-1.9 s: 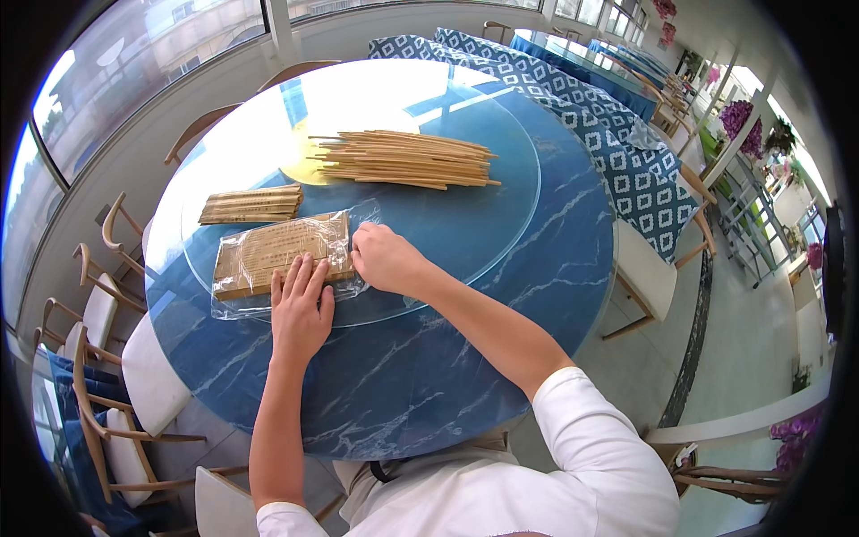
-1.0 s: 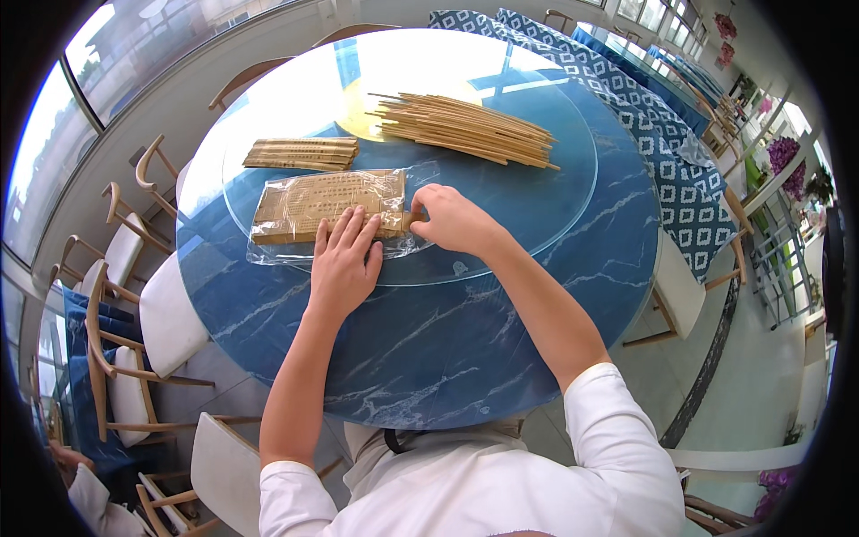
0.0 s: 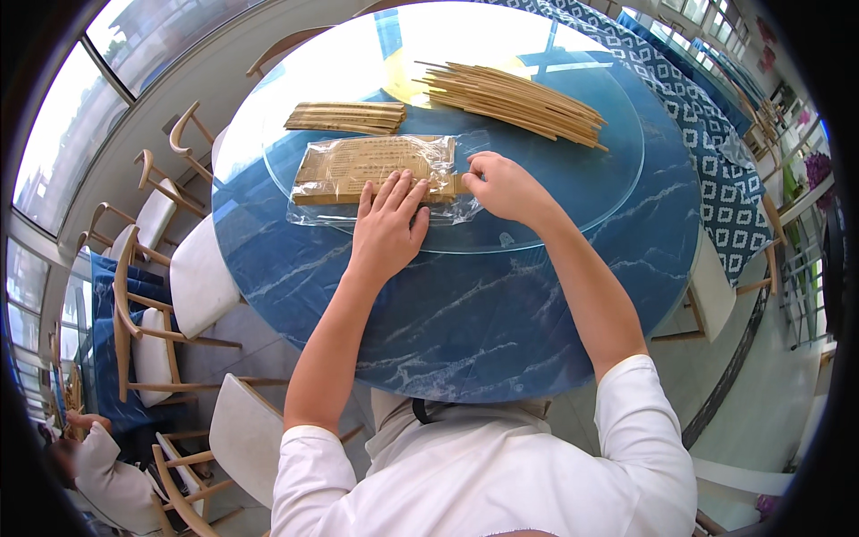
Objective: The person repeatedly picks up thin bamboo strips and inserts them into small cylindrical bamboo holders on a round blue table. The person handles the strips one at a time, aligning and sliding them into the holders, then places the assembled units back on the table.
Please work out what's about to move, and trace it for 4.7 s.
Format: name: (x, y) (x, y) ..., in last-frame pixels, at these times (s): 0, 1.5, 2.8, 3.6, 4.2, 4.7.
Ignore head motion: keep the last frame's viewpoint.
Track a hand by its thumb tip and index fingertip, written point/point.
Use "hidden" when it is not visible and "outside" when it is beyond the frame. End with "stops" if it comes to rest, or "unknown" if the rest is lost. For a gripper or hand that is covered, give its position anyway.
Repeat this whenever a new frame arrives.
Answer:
brown paper chopstick sleeve: (381, 189) (447, 199) (419, 230) (415, 238) (408, 243) (417, 245)
thin bamboo chopstick: hidden hidden hidden (507, 136) (547, 146) (529, 162)
left hand: (423, 210)/(422, 181) (473, 213)/(463, 176) (474, 222)/(462, 203) (425, 194)/(445, 207) (418, 193)/(440, 196) (431, 202)/(440, 191)
right hand: (466, 175)/(473, 181) (548, 172)/(546, 173) (556, 133)/(557, 129) (562, 158)/(563, 158) (608, 160)/(605, 150) (610, 158)/(606, 149)

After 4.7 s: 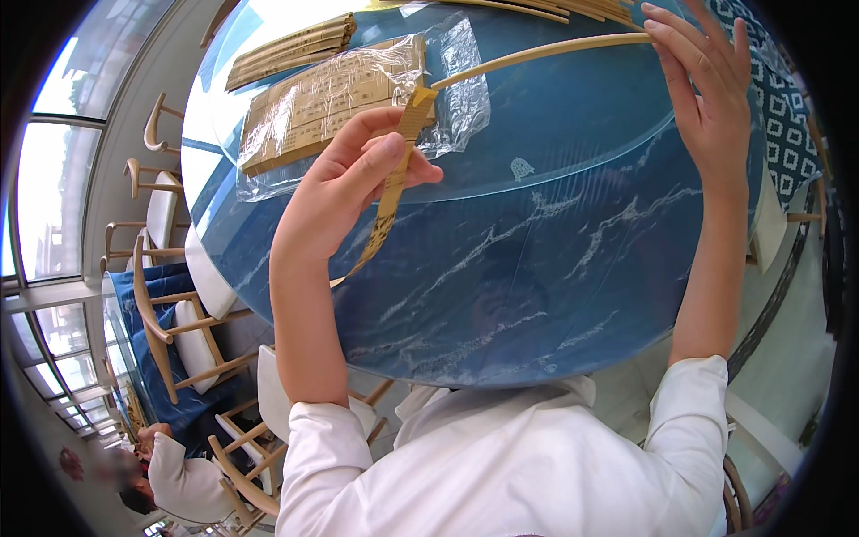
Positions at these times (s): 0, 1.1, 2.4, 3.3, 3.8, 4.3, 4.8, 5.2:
brown paper chopstick sleeve: (389, 201) (391, 217) (382, 232) (352, 250) (361, 243) (364, 258) (370, 212) (374, 225)
thin bamboo chopstick: (540, 51) (537, 62) (534, 77) (531, 70) (532, 69) (535, 79) (545, 77) (537, 76)
left hand: (393, 139)/(412, 114) (416, 158)/(424, 111) (411, 153)/(428, 124) (409, 152)/(418, 118) (407, 147)/(410, 110) (428, 152)/(418, 113) (393, 136)/(406, 108) (410, 148)/(411, 108)
right hand: (664, 44)/(657, 29) (666, 55)/(655, 37) (669, 61)/(653, 46) (666, 65)/(651, 51) (664, 65)/(650, 53) (663, 69)/(648, 58) (684, 73)/(672, 63) (659, 68)/(648, 53)

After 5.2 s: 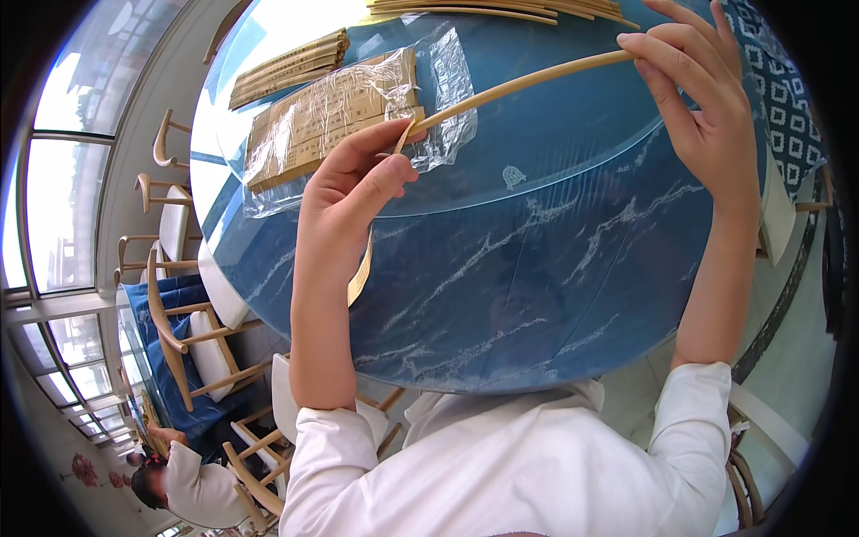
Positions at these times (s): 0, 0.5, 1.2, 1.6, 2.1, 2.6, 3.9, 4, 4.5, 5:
brown paper chopstick sleeve: (369, 239) (402, 130) (409, 129) (405, 137) (394, 163) (381, 173) (344, 234) (340, 241) (366, 229) (362, 234)
thin bamboo chopstick: (521, 82) (518, 74) (515, 75) (514, 80) (521, 94) (522, 96) (503, 141) (504, 137) (513, 144) (509, 146)
left hand: (399, 163)/(400, 123) (384, 147)/(391, 129) (401, 156)/(393, 118) (409, 159)/(396, 121) (420, 168)/(412, 131) (413, 156)/(416, 140) (461, 176)/(456, 127) (463, 177)/(464, 133) (471, 174)/(468, 165) (466, 171)/(461, 167)
right hand: (645, 62)/(632, 48) (648, 58)/(637, 46) (651, 72)/(637, 60) (649, 78)/(635, 67) (655, 86)/(642, 75) (645, 94)/(631, 83) (608, 93)/(597, 86) (603, 97)/(593, 91) (600, 109)/(596, 105) (598, 111)/(594, 108)

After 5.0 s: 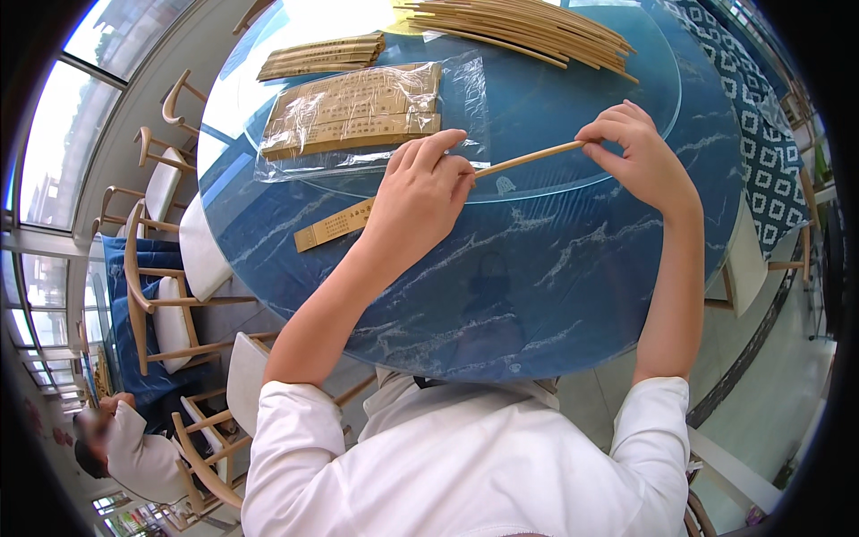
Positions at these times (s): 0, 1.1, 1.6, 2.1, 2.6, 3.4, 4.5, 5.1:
brown paper chopstick sleeve: (365, 213) (461, 182) (341, 240) (394, 222) (424, 196) (472, 156) (470, 164) (460, 138)
thin bamboo chopstick: (507, 164) (498, 163) (500, 159) (547, 139) (546, 128) (520, 149) (556, 143) (551, 131)
left hand: (468, 176)/(464, 172) (448, 182)/(466, 179) (437, 181)/(464, 167) (491, 166)/(502, 160) (494, 143)/(509, 141) (479, 165)/(483, 139) (470, 172)/(478, 149) (465, 144)/(453, 133)
right hand: (589, 147)/(586, 143) (583, 150)/(579, 145) (578, 149)/(573, 143) (568, 141)/(557, 131) (565, 145)/(543, 86) (548, 152)/(570, 118) (606, 133)/(604, 137) (562, 137)/(556, 130)

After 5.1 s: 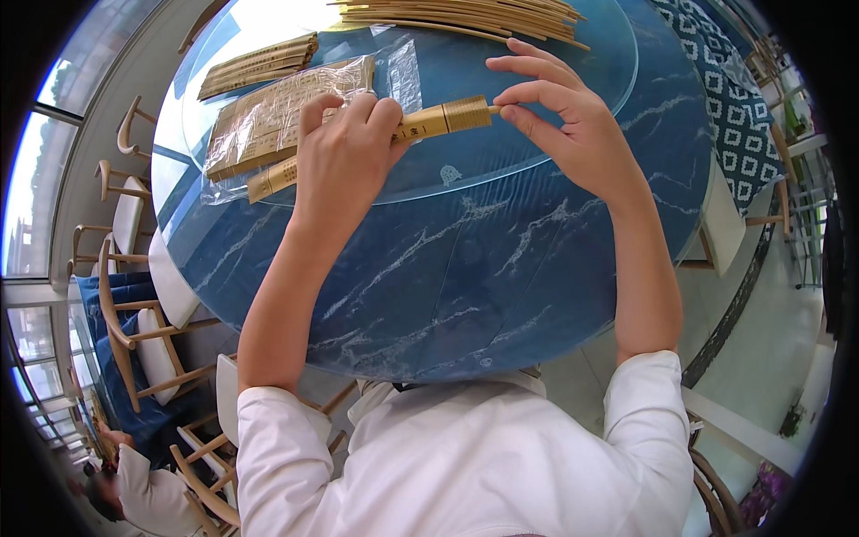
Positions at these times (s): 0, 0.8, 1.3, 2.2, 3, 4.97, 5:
brown paper chopstick sleeve: (397, 132) (351, 154) (357, 149) (335, 111) (317, 113) (372, 128) (372, 130)
thin bamboo chopstick: (443, 27) (443, 27) (419, 25) (523, 51) (515, 78) (522, 96) (516, 96)
left hand: (404, 137)/(388, 127) (392, 150)/(379, 136) (406, 150)/(384, 135) (340, 122)/(327, 119) (334, 125)/(318, 112) (380, 144)/(380, 120) (381, 143)/(383, 116)
right hand: (504, 116)/(498, 109) (487, 125)/(482, 118) (480, 39)/(488, 37) (652, 95)/(638, 89) (656, 110)/(643, 102) (636, 91)/(618, 84) (632, 89)/(613, 81)

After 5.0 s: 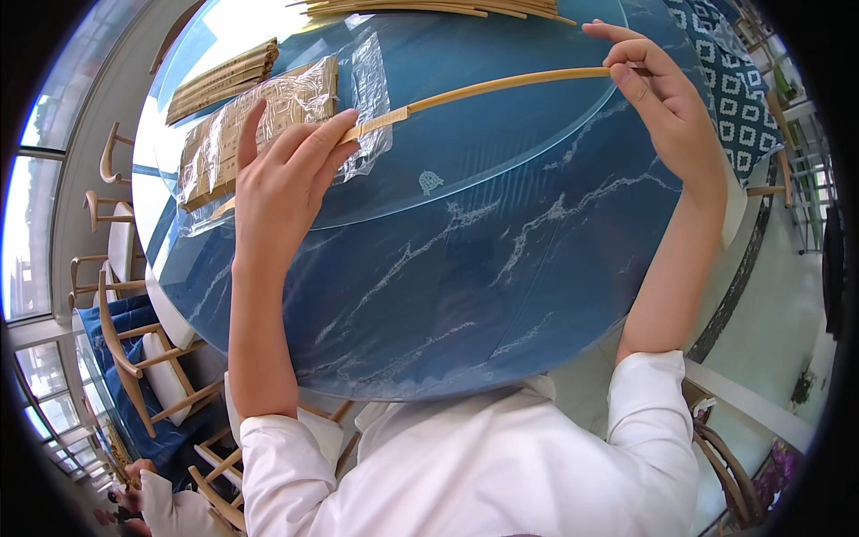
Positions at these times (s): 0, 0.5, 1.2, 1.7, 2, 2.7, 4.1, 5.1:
brown paper chopstick sleeve: (344, 137) (307, 166) (310, 172) (313, 175) (310, 181) (307, 188) (310, 192) (322, 194)
thin bamboo chopstick: (502, 83) (485, 82) (457, 95) (430, 117) (421, 124) (418, 138) hidden hidden
left hand: (355, 149)/(354, 119) (349, 151)/(350, 116) (358, 154)/(359, 117) (361, 152)/(361, 123) (365, 158)/(361, 140) (378, 165)/(359, 154) (342, 204)/(259, 136) (294, 233)/(233, 210)
right hand: (635, 68)/(613, 59) (559, 101)/(586, 36) (511, 139)/(555, 40) (446, 172)/(509, 61) (447, 176)/(508, 68) (421, 199)/(472, 88) (405, 225)/(447, 91) (412, 219)/(450, 125)

